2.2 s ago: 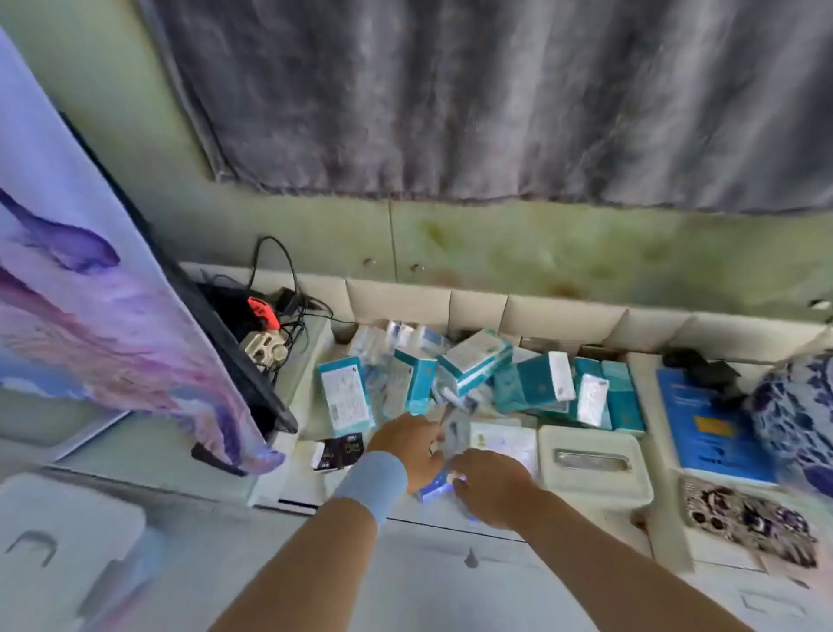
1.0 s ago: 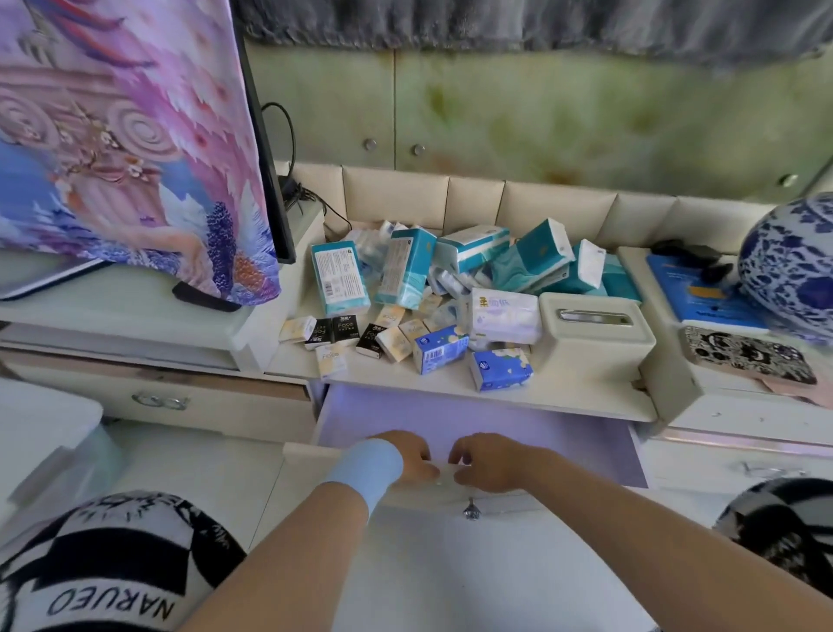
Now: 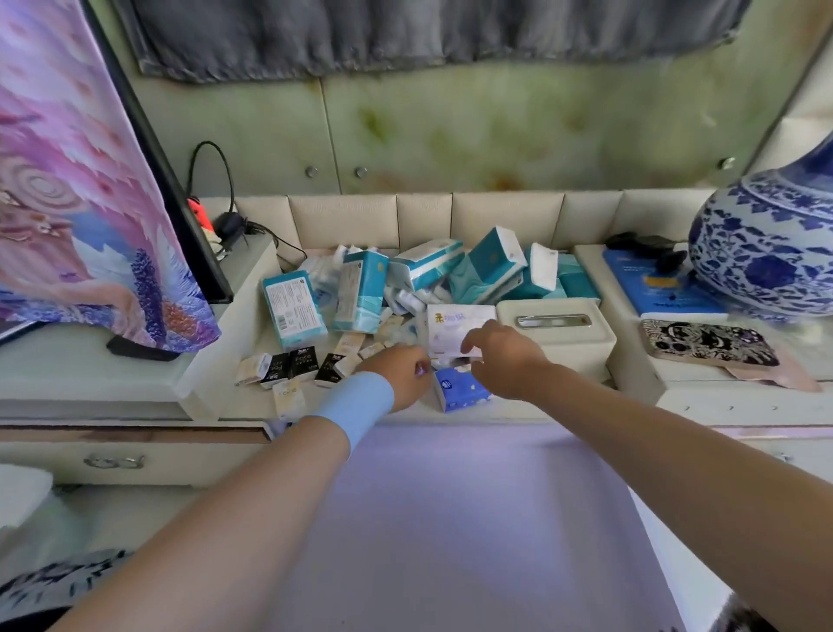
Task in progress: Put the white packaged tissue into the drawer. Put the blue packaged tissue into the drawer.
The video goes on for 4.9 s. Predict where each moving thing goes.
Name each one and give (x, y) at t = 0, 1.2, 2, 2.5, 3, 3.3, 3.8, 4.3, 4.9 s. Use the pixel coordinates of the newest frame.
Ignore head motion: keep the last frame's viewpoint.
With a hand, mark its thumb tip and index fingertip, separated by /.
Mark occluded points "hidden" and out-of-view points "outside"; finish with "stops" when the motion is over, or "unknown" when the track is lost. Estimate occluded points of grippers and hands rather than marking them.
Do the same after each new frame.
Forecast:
white soft tissue pack: (459, 330) (375, 325) (358, 513) (350, 523) hidden hidden hidden hidden hidden
white soft tissue pack: hidden (434, 334) (359, 459) (376, 489) (360, 512) (346, 477) (338, 455) (335, 448) (326, 452)
left hand: (426, 370)/(426, 370) (352, 328)/(343, 288) (327, 502)/(330, 475) (328, 477)/(348, 451) (338, 527)/(353, 479) (302, 508)/(340, 462) (305, 499)/(324, 444) (341, 471)/(342, 441) (313, 326)/(311, 308)
right hand: (475, 359)/(462, 346) (454, 354)/(439, 302) (369, 492)/(361, 430) (365, 517)/(384, 454) (367, 520)/(389, 514) (374, 495)/(373, 496) (371, 481)/(370, 473) (369, 467)/(365, 449) (358, 307)/(372, 301)

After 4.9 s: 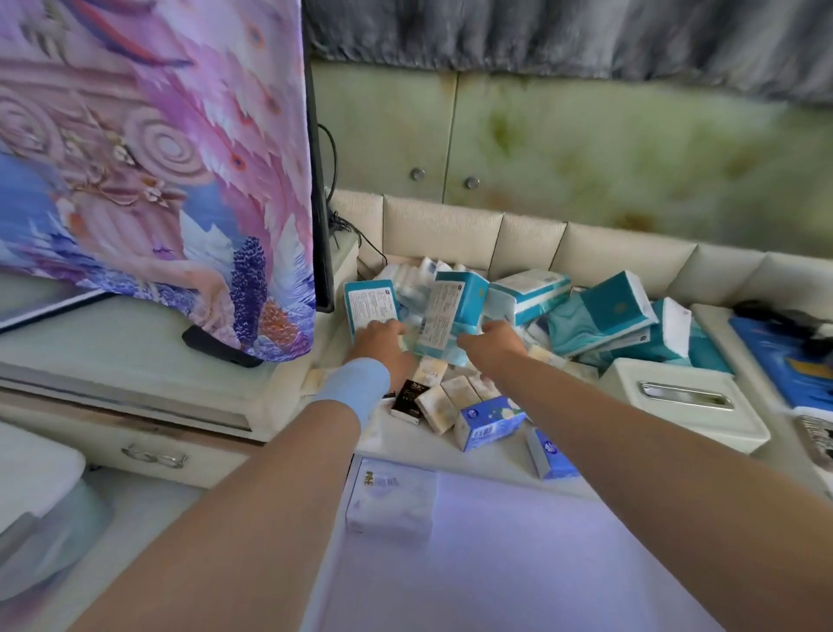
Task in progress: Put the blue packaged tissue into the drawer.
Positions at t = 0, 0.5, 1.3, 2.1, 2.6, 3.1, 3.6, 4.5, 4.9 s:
teal tissue pack: (372, 306) (387, 316) (444, 443) (475, 555) (459, 520) (451, 512) (448, 522) (436, 512) (436, 512)
teal tissue pack: (452, 313) (439, 305) (509, 437) (535, 588) (511, 562) (491, 538) (497, 536) (495, 518) (495, 518)
left hand: (405, 350)/(402, 328) (387, 333)/(362, 323) (451, 457)/(442, 400) outside/(471, 549) (492, 600)/(481, 515) (470, 595)/(485, 520) (466, 587)/(467, 508) (575, 423)/(560, 400) (597, 334)/(587, 307)
right hand: (462, 339)/(474, 332) (421, 339)/(450, 318) (521, 478)/(540, 448) (547, 616)/(571, 577) outside/(542, 522) (502, 623)/(520, 523) (516, 562)/(518, 520) (625, 425)/(606, 420) (619, 315)/(655, 292)

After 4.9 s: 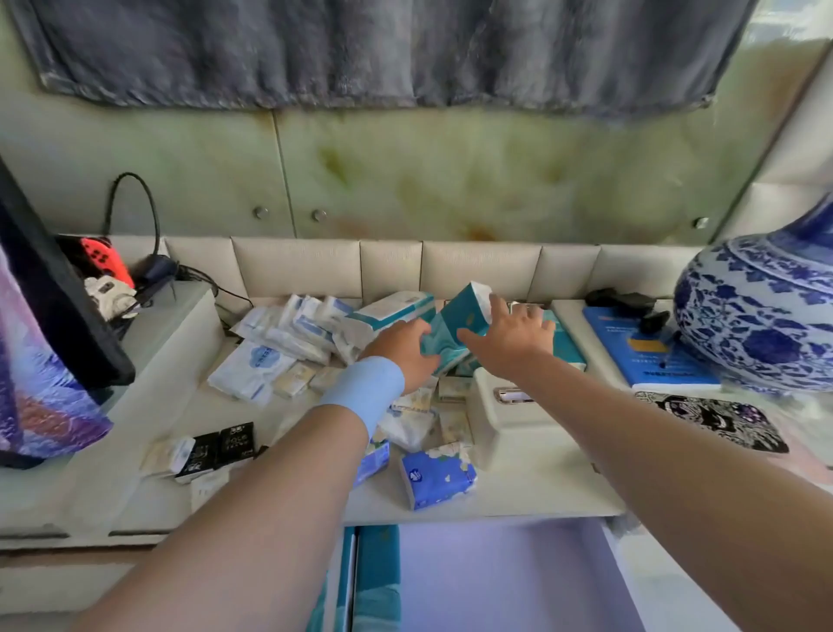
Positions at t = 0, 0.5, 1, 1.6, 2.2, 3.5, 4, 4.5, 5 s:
teal tissue pack: (458, 326) (449, 311) (443, 315) (411, 386) outside (430, 579) (421, 568) (422, 575) (423, 553)
teal tissue pack: (512, 333) (512, 333) (481, 346) (486, 343) (499, 600) (507, 594) (466, 575) (464, 572) (467, 549)
left hand: (439, 354)/(432, 327) (443, 331)/(424, 273) (440, 330)/(419, 284) (423, 379)/(379, 316) outside/(412, 569) outside/(439, 561) outside/(434, 572) (428, 630)/(436, 565) (363, 392)/(366, 370)
right hand: (462, 330)/(496, 301) (460, 317)/(465, 279) (494, 336)/(510, 305) (498, 337)/(524, 317) (509, 600)/(531, 568) outside/(519, 567) outside/(481, 544) (456, 623)/(464, 560) (408, 404)/(404, 383)

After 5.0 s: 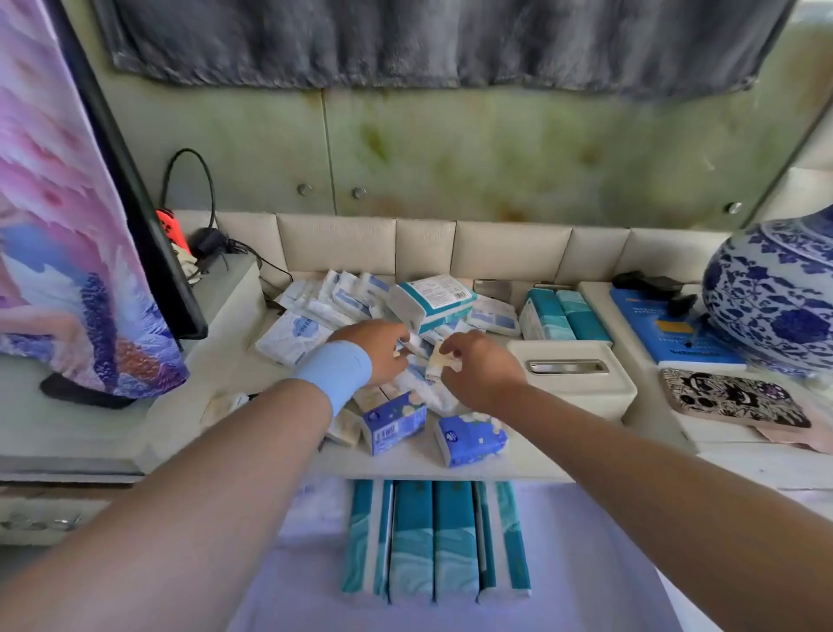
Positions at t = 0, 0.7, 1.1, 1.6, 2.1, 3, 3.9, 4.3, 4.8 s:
teal tissue pack: (432, 302) (419, 301) (449, 295) (469, 291) (473, 271) (472, 565) (542, 527) stops
teal tissue pack: (544, 317) (544, 317) (534, 302) (519, 303) (527, 284) (543, 528) (627, 566) (578, 548) (569, 525)
left hand: (405, 355)/(406, 336) (395, 319)/(404, 265) (436, 303)/(436, 273) (462, 305)/(455, 269) (486, 279)/(451, 232) (531, 548)/(486, 480) (560, 561)/(558, 523) (541, 588)/(564, 549) (536, 580)/(554, 545)
right hand: (446, 368)/(442, 349) (425, 314)/(419, 276) (527, 318)/(543, 296) (518, 325)/(541, 306) (529, 278)/(560, 253) (555, 574)/(557, 529) (620, 542)/(637, 518) (582, 534)/(603, 519) (585, 590)/(582, 506)

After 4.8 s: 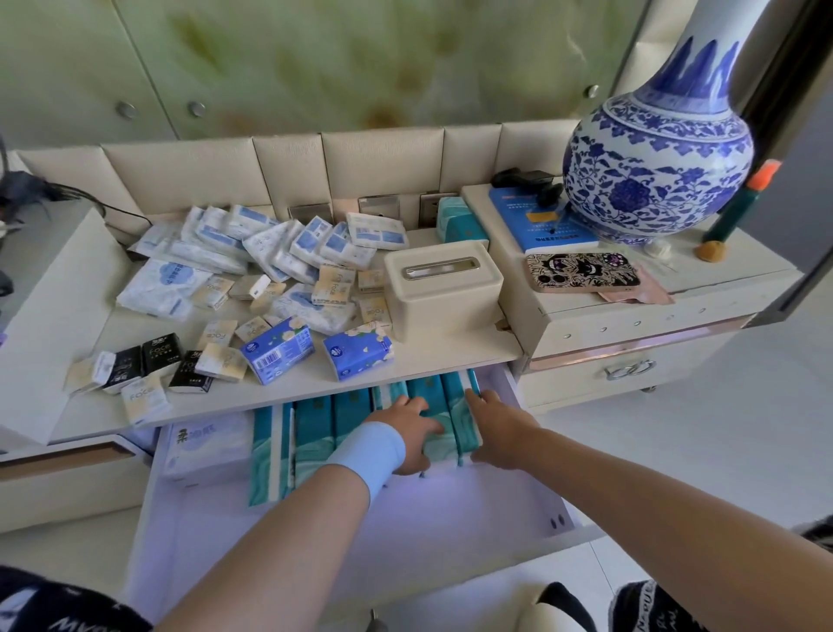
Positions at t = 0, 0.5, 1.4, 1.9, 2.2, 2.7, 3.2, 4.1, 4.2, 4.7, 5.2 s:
teal tissue pack: (459, 222) (459, 222) (422, 207) (357, 187) (378, 258) (542, 430) (508, 414) (495, 396) (494, 395) (463, 396) (463, 396)
small blue floral tissue pack: (358, 351) (358, 351) (358, 351) (358, 351) (358, 351) (358, 351) (358, 351) (358, 351) (358, 351) (358, 351) (336, 357)
left hand: (424, 458)/(442, 427) (420, 269)/(426, 264) (414, 238)/(396, 213) (350, 147)/(325, 135) (382, 217)/(350, 198) (461, 412)/(468, 393) (458, 454)/(480, 403) (441, 445)/(467, 410) (438, 443)/(466, 410) (371, 374)/(378, 362) (278, 365)/(288, 336)
right hand: (469, 456)/(467, 391) (465, 261)/(464, 267) (433, 230)/(448, 202) (372, 222)/(375, 174) (373, 273)/(385, 227) (510, 417)/(529, 398) (485, 416)/(517, 378) (508, 434)/(493, 396) (503, 438)/(490, 399) (398, 358)/(388, 347) (358, 378)/(337, 335)

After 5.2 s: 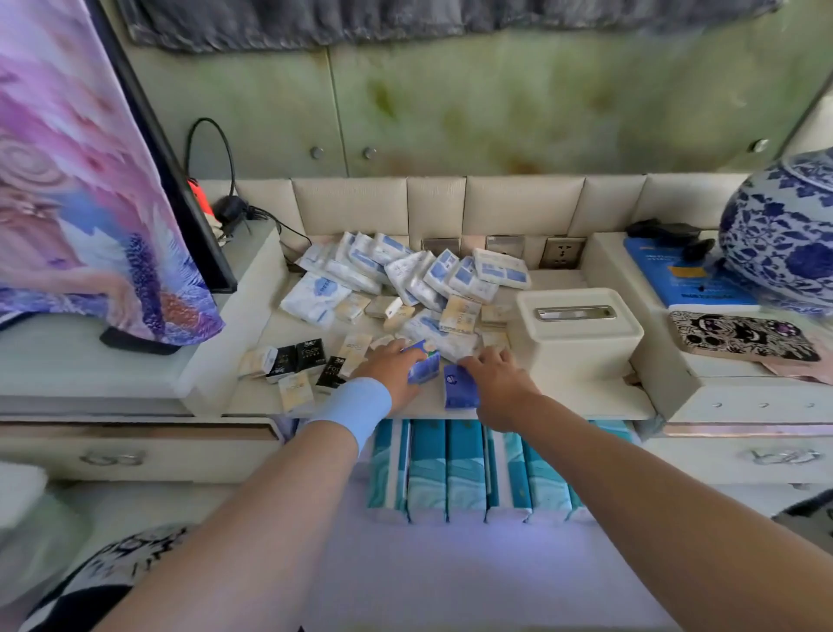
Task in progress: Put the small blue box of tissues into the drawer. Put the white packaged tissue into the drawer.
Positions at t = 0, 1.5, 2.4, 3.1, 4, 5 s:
small blue floral tissue pack: (420, 362) (323, 486) stops
small blue floral tissue pack: (461, 384) (353, 490) stops
small white tissue pack with blue print: (440, 335) (440, 335) (440, 335) (440, 335) (423, 322) (408, 262)
left hand: (413, 383)/(422, 357) (320, 496)/(329, 445) (324, 508)/(327, 456) (329, 381)/(339, 352) (369, 367)/(358, 340) (394, 265)/(390, 262)
right hand: (482, 408)/(465, 363) (339, 508)/(337, 457) (346, 507)/(348, 449) (395, 371)/(381, 340) (433, 355)/(424, 326) (461, 291)/(465, 259)

